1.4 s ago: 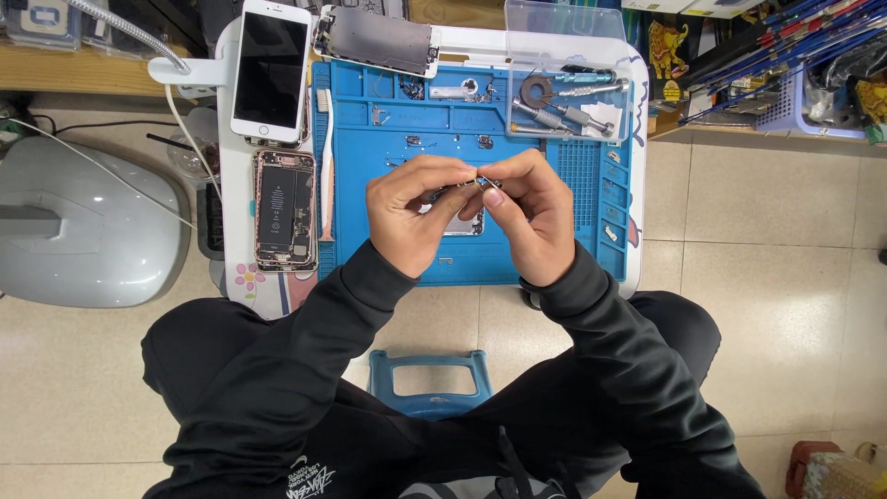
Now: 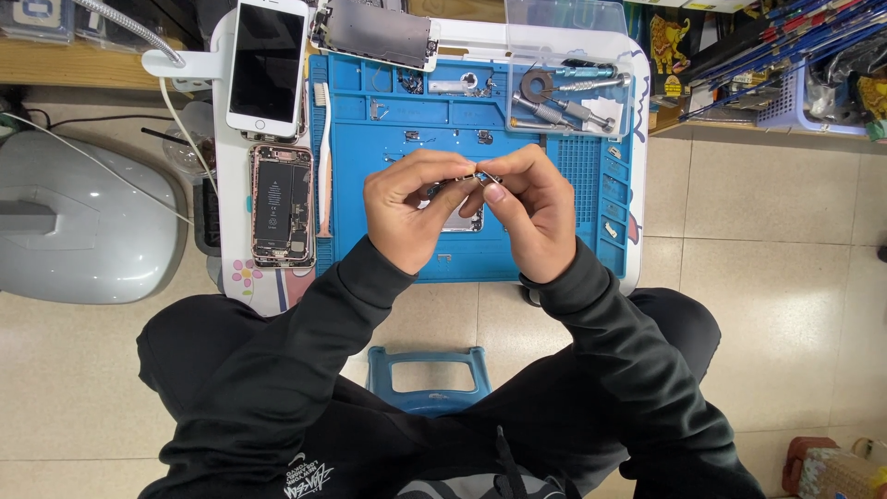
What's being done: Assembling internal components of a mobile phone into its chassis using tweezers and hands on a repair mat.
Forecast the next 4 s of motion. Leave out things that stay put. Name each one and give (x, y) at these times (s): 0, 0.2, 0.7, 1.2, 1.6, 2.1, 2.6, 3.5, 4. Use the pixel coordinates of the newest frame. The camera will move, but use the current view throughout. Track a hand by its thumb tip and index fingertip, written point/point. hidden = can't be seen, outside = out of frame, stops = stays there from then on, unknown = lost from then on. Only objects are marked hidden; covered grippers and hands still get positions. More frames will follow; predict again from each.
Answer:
right hand: (487, 183)/(479, 168) (511, 168)/(507, 150) (488, 186)/(485, 178) (479, 184)/(477, 177) stops

